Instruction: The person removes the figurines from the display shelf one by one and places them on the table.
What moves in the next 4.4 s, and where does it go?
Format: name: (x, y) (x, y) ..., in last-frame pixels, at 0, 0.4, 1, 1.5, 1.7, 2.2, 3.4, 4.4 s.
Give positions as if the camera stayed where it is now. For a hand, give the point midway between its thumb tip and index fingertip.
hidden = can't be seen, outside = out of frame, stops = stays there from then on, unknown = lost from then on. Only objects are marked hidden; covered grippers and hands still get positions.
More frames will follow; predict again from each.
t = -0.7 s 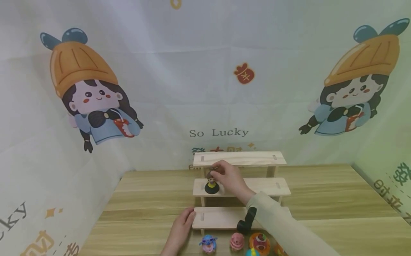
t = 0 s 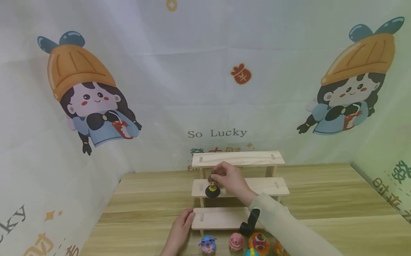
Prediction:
brown-haired figurine in yellow on black base: (213, 186) (213, 189) (216, 199) (217, 216) (217, 222) (222, 246) hidden hidden
right hand: (207, 171) (208, 172) (209, 179) (209, 194) (208, 200) (212, 223) (211, 247) (211, 247)

